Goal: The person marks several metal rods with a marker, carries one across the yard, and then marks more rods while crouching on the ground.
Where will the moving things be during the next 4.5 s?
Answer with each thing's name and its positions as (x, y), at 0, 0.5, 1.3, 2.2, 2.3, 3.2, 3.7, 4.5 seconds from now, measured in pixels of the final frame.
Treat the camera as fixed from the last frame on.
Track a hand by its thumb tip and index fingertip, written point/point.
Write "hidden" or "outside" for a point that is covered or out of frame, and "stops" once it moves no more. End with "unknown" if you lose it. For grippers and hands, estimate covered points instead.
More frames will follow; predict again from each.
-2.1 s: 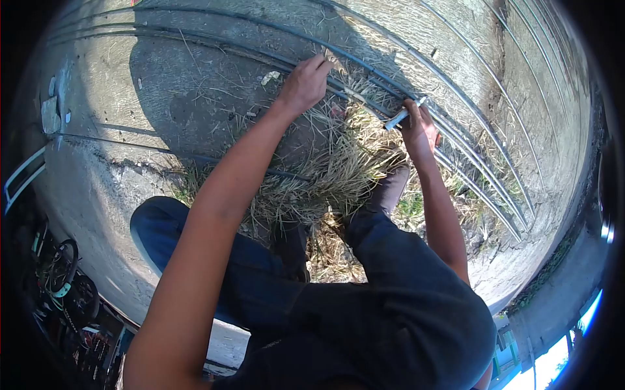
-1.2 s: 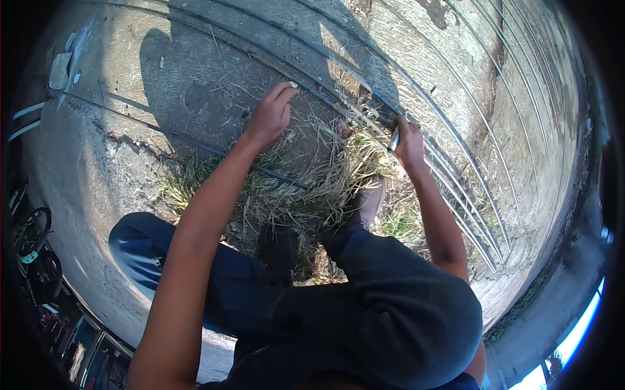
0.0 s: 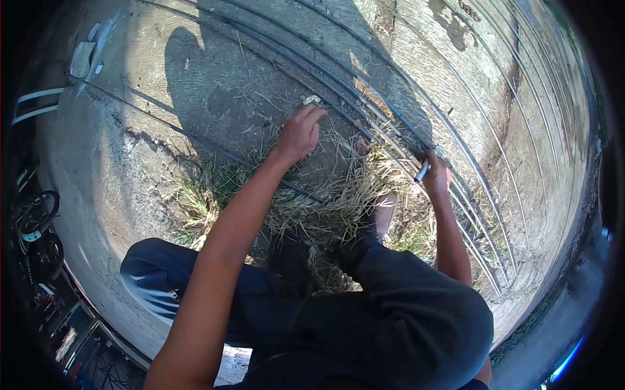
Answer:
white marker pen: (424, 170) (356, 92) (430, 180) (430, 175) (421, 162) (413, 119) stops
shorter steel rod: (395, 117) (333, 67) (378, 100) (345, 75) (337, 68) (293, 36) (305, 35) (304, 38)
left hand: (313, 122)/(324, 113) (307, 121)/(317, 109) (303, 128)/(315, 113) (310, 134)/(321, 120) (312, 133)/(324, 120) (365, 100)/(366, 90) (384, 115)/(389, 107) (381, 117)/(386, 113)
right hand: (426, 162)/(424, 154) (354, 95)/(354, 82) (431, 177)/(436, 169) (426, 172)/(436, 165) (415, 160)/(427, 153) (407, 122)/(413, 107) (410, 119)/(412, 105) (402, 127)/(410, 108)

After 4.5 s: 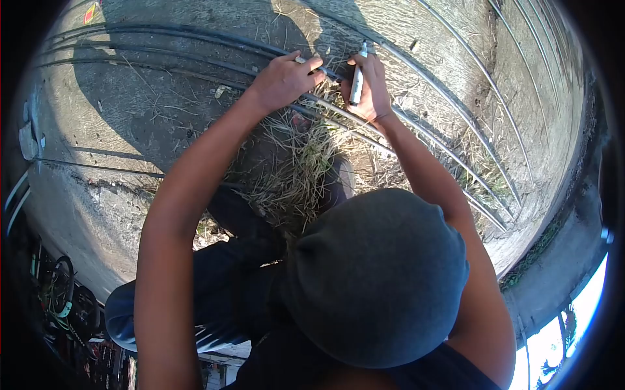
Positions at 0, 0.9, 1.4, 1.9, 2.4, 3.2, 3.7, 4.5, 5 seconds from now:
white marker pen: (358, 77) (355, 76) (355, 76) (354, 77) (358, 76) (461, 14) hidden hidden hidden
shorter steel rod: (178, 31) (182, 33) (185, 34) (169, 34) (80, 35) stops
left hand: (312, 80)/(318, 72) (314, 81)/(322, 70) (313, 81)/(323, 70) (314, 80)/(322, 71) (308, 73)/(310, 58) (43, 142)/(45, 120) unknown
right hand: (345, 84)/(348, 58) (336, 85)/(344, 63) (335, 84)/(345, 62) (337, 89)/(344, 62) (349, 82)/(346, 60) (443, 12)/outside unknown

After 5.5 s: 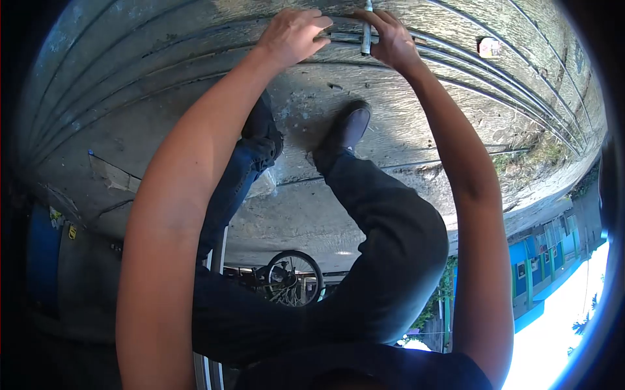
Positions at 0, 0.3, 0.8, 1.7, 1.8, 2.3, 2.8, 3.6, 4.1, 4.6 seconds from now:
white marker pen: (367, 26) (369, 35) (368, 36) (365, 14) (367, 8) (358, 13) stops
shorter steel rod: (474, 63) (474, 63) (462, 56) (453, 57) stops
right hand: (371, 36)/(354, 10) (357, 39)/(358, 23) (359, 35)/(358, 25) (341, 16)/(340, 10) (341, 11)/(342, 10) (336, 16)/(340, 17) stops

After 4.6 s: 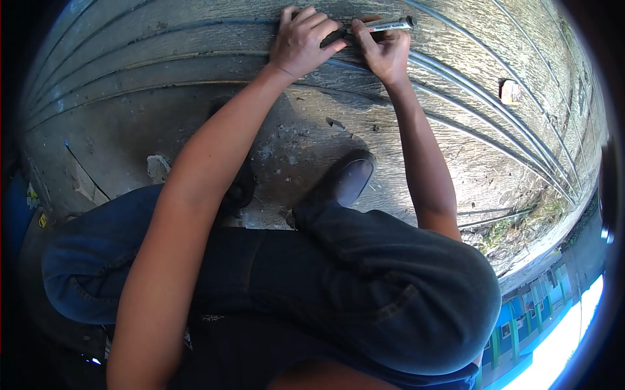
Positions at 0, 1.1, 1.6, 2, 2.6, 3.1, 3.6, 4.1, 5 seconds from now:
white marker pen: (381, 25) (383, 27) (385, 26) (415, 84) (388, 70) (387, 59) (406, 76) (395, 71) (321, 51)
shorter steel rod: (480, 94) (480, 94) (480, 94) (483, 97) (460, 90) (376, 53) (346, 41) (268, 27) (222, 29)
left hand: (342, 44)/(334, 29) (340, 44)/(334, 29) (341, 45)/(335, 30) (350, 46)/(338, 28) outside (229, 0)/outside (247, 7)/(247, 1) outside (222, 13)/(215, 13)
right hand: (352, 23)/(356, 27) (354, 25)/(356, 26) (355, 23)/(356, 27) (409, 72)/(409, 58) (387, 60)/(381, 45) (382, 52)/(382, 29) (402, 67)/(400, 52) (392, 63)/(397, 41) (323, 39)/(323, 26)

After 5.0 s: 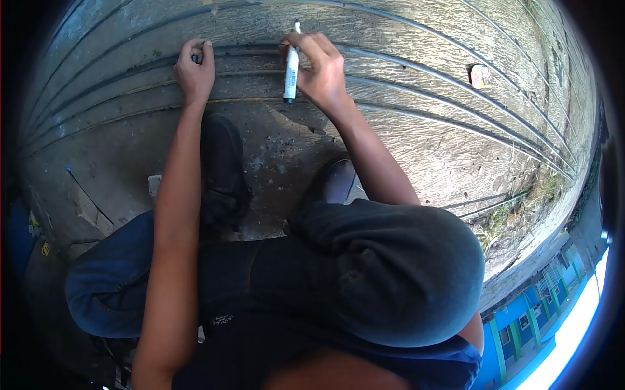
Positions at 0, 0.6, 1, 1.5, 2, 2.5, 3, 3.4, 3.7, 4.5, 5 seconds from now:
white marker pen: (292, 63) (334, 71) (324, 67) (319, 66) (325, 64) (317, 67) (316, 66) (316, 66) (316, 66) stops
shorter steel rod: (210, 53) (173, 63) (175, 63) (177, 64) (178, 65) (184, 64) (187, 63) (186, 61) (186, 61) (180, 63) (180, 63)
left hand: (209, 41)/(203, 41) (230, 59)/(207, 53) (231, 59)/(206, 47) (229, 58)/(207, 47) (231, 56)/(227, 51) (232, 55)/(230, 49) (234, 54)/(232, 49) stops
right hand: (293, 54)/(291, 42) (332, 62)/(337, 51) (326, 62)/(326, 46) (315, 54)/(321, 44) (324, 56)/(332, 40) (319, 57)/(322, 44) (319, 56)/(323, 43) (318, 56)/(322, 43) (319, 57)/(323, 44) (324, 55)/(324, 43) (326, 58)/(322, 44)

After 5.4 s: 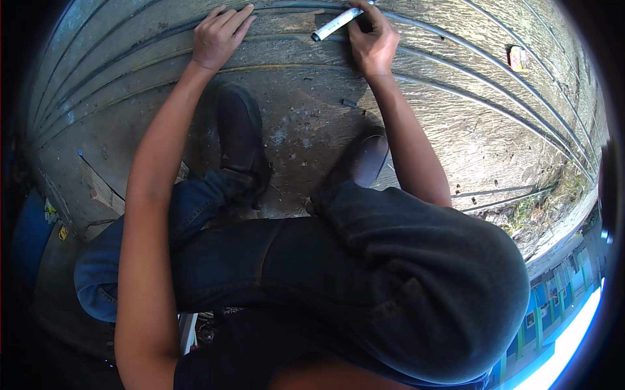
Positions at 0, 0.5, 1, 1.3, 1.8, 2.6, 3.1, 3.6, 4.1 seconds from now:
white marker pen: (338, 22) (337, 25) (337, 25) (344, 27) (341, 19) (351, 7) hidden hidden hidden
shorter steel rod: (180, 29) (181, 29) (181, 29) (180, 29) (200, 39) stops
left hand: (253, 18)/(255, 5) (253, 17)/(256, 10) (253, 16)/(254, 10) (251, 17)/(253, 11) (249, 16)/(240, 4) (186, 28)/(189, 24) (34, 282)/(36, 273) unknown
right hand: (355, 18)/(354, 1) (355, 18)/(353, 1) (355, 18)/(352, 3) (354, 19)/(352, 6) (346, 19)/outside (347, 11)/outside unknown

